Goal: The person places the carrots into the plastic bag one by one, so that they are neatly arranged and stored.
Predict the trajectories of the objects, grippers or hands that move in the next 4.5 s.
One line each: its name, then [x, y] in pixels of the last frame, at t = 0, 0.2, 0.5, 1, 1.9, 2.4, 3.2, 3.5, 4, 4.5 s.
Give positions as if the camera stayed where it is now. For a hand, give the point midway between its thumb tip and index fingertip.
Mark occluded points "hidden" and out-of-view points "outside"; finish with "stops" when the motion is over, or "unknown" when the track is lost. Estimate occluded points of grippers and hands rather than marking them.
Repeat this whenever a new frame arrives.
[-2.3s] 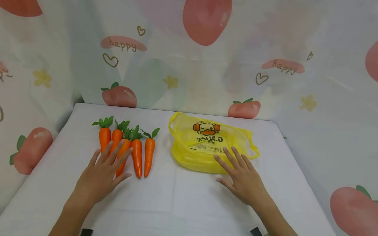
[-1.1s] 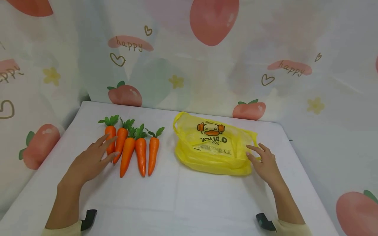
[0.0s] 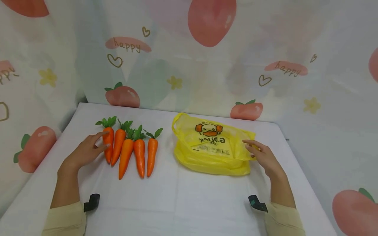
orange carrot with green leaves: [109, 142] [109, 142] [108, 142] [109, 144] [111, 136] [127, 132] [163, 137] [178, 137] [198, 139] [203, 141]
left hand: [117, 139] [118, 138] [120, 139] [121, 142] [122, 134] [137, 133] [171, 138] [184, 136] [205, 138] [212, 140]

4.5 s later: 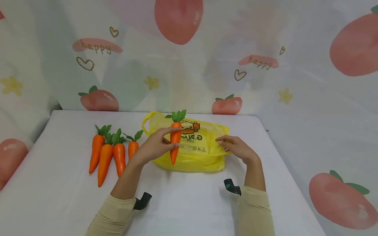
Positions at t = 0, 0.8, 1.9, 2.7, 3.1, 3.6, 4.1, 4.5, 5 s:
orange carrot with green leaves: [175, 140] [190, 142] [200, 140] [200, 143] stops
left hand: [188, 138] [201, 142] [210, 137] [209, 139] [210, 140] [209, 141] [207, 139] [205, 136] [200, 133]

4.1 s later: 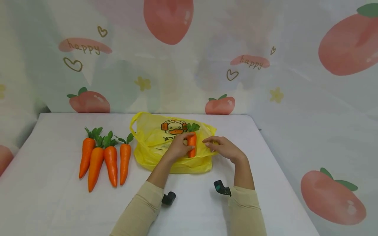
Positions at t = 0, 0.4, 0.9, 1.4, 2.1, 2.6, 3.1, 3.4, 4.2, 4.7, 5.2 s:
left hand: [201, 140] [198, 136] [193, 134] [182, 134] [174, 137] [160, 145] [136, 146] [123, 146] [93, 146] [90, 149] [94, 149]

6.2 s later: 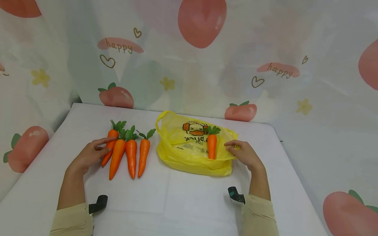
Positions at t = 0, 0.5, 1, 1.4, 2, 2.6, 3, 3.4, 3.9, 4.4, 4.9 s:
orange carrot with green leaves: [110, 146] [108, 144] [103, 141] [106, 139] [120, 135] [139, 128] [151, 127] [164, 129] [177, 132] [183, 135] [187, 140]
left hand: [121, 144] [119, 143] [114, 140] [116, 135] [128, 129] [144, 123] [155, 122] [166, 124] [181, 129] [190, 134] [195, 138]

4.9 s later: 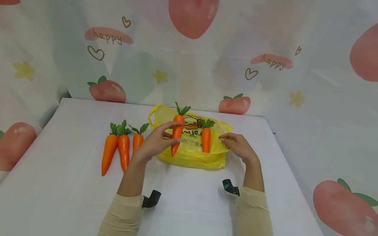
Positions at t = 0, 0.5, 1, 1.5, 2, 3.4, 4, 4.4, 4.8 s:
orange carrot with green leaves: [177, 133] [182, 136] [193, 136] [196, 136] [198, 138] stops
left hand: [189, 132] [194, 136] [204, 136] [207, 135] stops

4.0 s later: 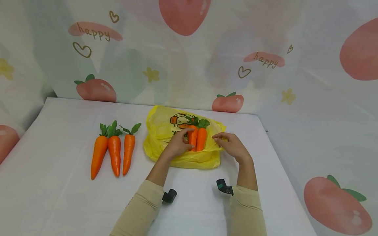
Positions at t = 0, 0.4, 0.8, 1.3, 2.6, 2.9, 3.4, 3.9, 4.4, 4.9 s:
left hand: [201, 138] [202, 139] [202, 136] [198, 134] [180, 132] [176, 132] [162, 134] [139, 137] [120, 134] [108, 134]

